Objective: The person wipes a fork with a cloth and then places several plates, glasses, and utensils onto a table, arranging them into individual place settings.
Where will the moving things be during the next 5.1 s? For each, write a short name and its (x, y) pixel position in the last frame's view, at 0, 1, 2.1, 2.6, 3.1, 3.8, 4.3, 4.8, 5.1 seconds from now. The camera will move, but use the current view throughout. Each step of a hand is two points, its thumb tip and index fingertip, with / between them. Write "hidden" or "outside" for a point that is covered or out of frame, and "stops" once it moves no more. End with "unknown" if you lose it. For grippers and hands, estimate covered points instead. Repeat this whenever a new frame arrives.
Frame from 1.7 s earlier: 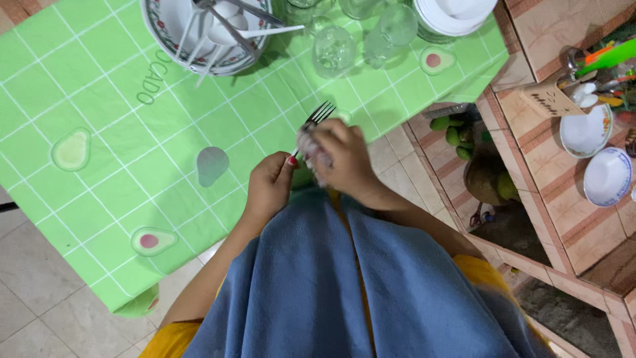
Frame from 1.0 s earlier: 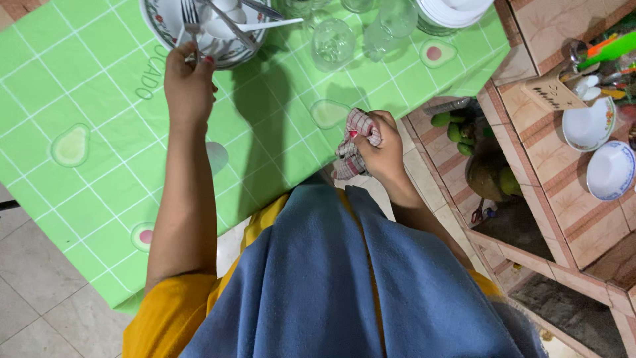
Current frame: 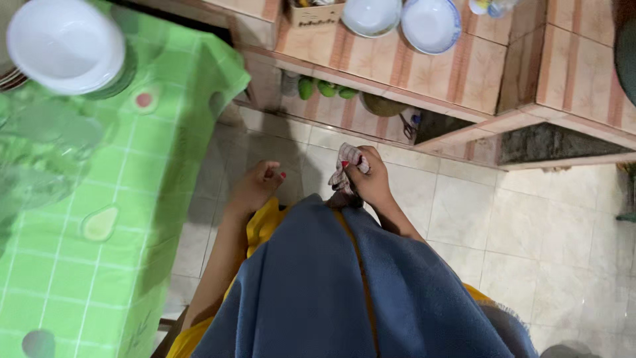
checkered cloth: (348, 171) (393, 167) (405, 169) (404, 166) (425, 158) (359, 126) (291, 106) (142, 174) (152, 203)
metal fork: hidden hidden (339, 74) (337, 148) (381, 133) (331, 142) (246, 141) (106, 153) (38, 180)
left hand: (281, 178)/(276, 165) (352, 121)/(347, 111) (336, 69)/(335, 69) (329, 107)/(332, 113) (374, 148)/(385, 142) (319, 161)/(331, 150) (239, 156)/(257, 147) (102, 164)/(125, 139) (14, 182)/(46, 181)
right hand: (348, 168)/(351, 157) (392, 165)/(391, 153) (406, 163)/(409, 156) (409, 157)/(410, 150) (431, 147)/(431, 140) (363, 125)/(366, 102) (293, 101)/(289, 75) (150, 181)/(129, 162) (169, 209)/(145, 198)

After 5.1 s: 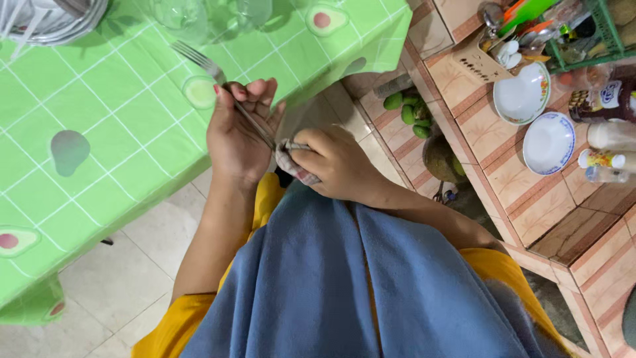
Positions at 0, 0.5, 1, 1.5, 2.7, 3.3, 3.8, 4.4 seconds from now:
checkered cloth: (295, 162) (290, 143) (291, 149) (297, 145) (624, 156) outside (327, 91) (201, 41)
metal fork: (233, 95) (240, 90) (190, 95) (263, 95) (404, 149) (383, 123) (192, 73) outside
left hand: (215, 87)/(239, 100) (236, 81)/(251, 83) (175, 87)/(197, 82) (267, 105)/(283, 95) (411, 166)/(417, 160) (390, 142)/(394, 130) (199, 93)/(204, 90) outside
right hand: (301, 174)/(296, 156) (300, 156)/(297, 138) (303, 151)/(289, 130) (289, 153)/(291, 142) (454, 145)/(470, 134) (455, 127)/(467, 107) (316, 89)/(315, 68) (280, 76)/(280, 58)

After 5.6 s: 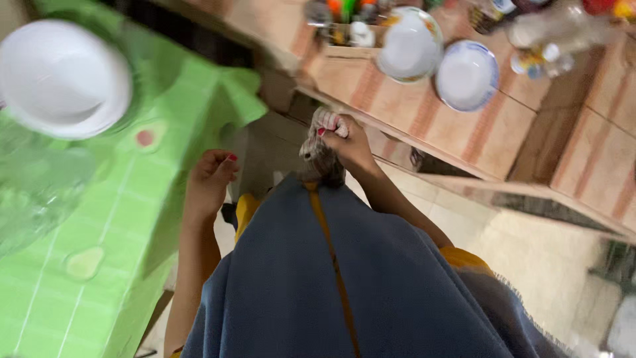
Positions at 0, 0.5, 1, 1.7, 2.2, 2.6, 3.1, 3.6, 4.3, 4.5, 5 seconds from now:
checkered cloth: (324, 144) (427, 132) (401, 90) stops
left hand: (227, 162)/(232, 158) (337, 165)/(337, 164) (255, 146)/(255, 136) (130, 176)/(128, 160) (93, 134)/(85, 122) (101, 83)/(95, 73) (112, 100)/(109, 97) (106, 86)/(105, 86) outside outside outside
right hand: (325, 135)/(327, 124) (442, 122)/(433, 121) (339, 95)/(327, 91) (148, 95)/(132, 81) (75, 38)/(49, 24) outside outside outside outside outside outside

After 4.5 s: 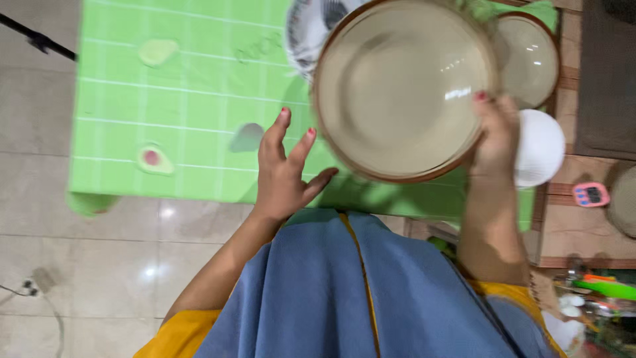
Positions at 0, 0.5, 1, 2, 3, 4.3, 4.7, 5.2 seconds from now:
beige plate with brown rim: (405, 89) (209, 110) (173, 26) outside outside stops
beige plate with brown rim: (523, 60) (523, 60) (523, 60) (523, 60) (523, 60) (493, 46) (541, 50) (471, 120)
left hand: (329, 166)/(309, 125) (158, 130)/(137, 124) (117, 19)/(123, 25) (175, 30)/(135, 0) (460, 114)/(471, 94) (468, 113)/(468, 102) (469, 113)/(474, 94) (449, 164)/(448, 144)
right hand: (481, 96)/(480, 82) (278, 71)/(270, 92) (226, 24)/(223, 23) (199, 6)/outside (470, 149)/(469, 146) (539, 59)/(536, 70) (606, 59)/(605, 54) (587, 121)/(566, 108)

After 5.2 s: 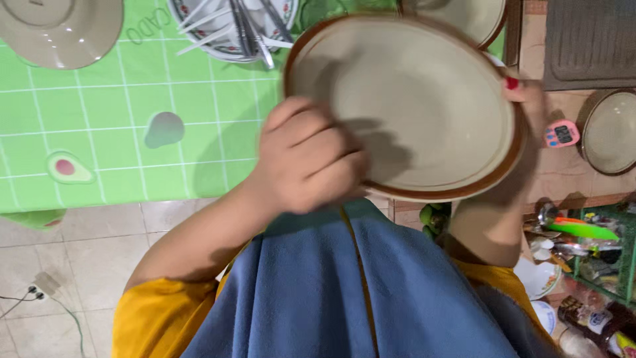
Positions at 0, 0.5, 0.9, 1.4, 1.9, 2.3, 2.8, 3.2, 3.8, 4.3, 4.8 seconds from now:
beige plate with brown rim: (402, 107) (128, 109) (111, 114) (116, 115) (117, 116) (102, 115) (136, 119) stops
left hand: (363, 173)/(357, 154) (52, 101)/(58, 109) (85, 101)/(46, 91) (78, 99)/(50, 88) (71, 97)/(40, 85) (74, 96)/(47, 89) (23, 72)/(14, 70) (88, 88)/(80, 75) (271, 108)/(268, 93) (318, 77)/(316, 61) (356, 97)/(354, 78)
right hand: (528, 84)/(508, 71) (181, 112)/(201, 79) (157, 124)/(179, 99) (162, 124)/(186, 101) (179, 124)/(189, 124) (179, 129)/(182, 121) (182, 133)/(182, 121) (197, 136)/(198, 125) (319, 147)/(315, 134) (363, 139)/(356, 128) (450, 109)/(456, 95)

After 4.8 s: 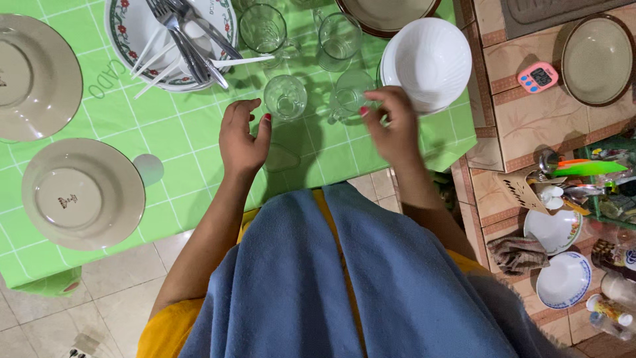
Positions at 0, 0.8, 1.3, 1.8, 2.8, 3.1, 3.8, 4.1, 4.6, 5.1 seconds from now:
white bowl with floral rim: (172, 34) (172, 34) (172, 34) (172, 34) (177, 18) (178, 25) (123, 35) outside (47, 65) (39, 73)
left hand: (266, 118)/(258, 101) (285, 120)/(282, 114) (268, 141)/(269, 130) (188, 147)/(190, 138) (175, 127)/(179, 120) (172, 129)/(175, 122) (50, 141)/(53, 129) outside outside outside
right hand: (365, 110)/(367, 95) (347, 122)/(348, 103) (263, 126)/(258, 110) (195, 71)/(200, 59) (202, 64)/(189, 55) (201, 53)/(192, 46) (121, 2)/outside outside (56, 44)/(60, 22) (32, 41)/(30, 33)

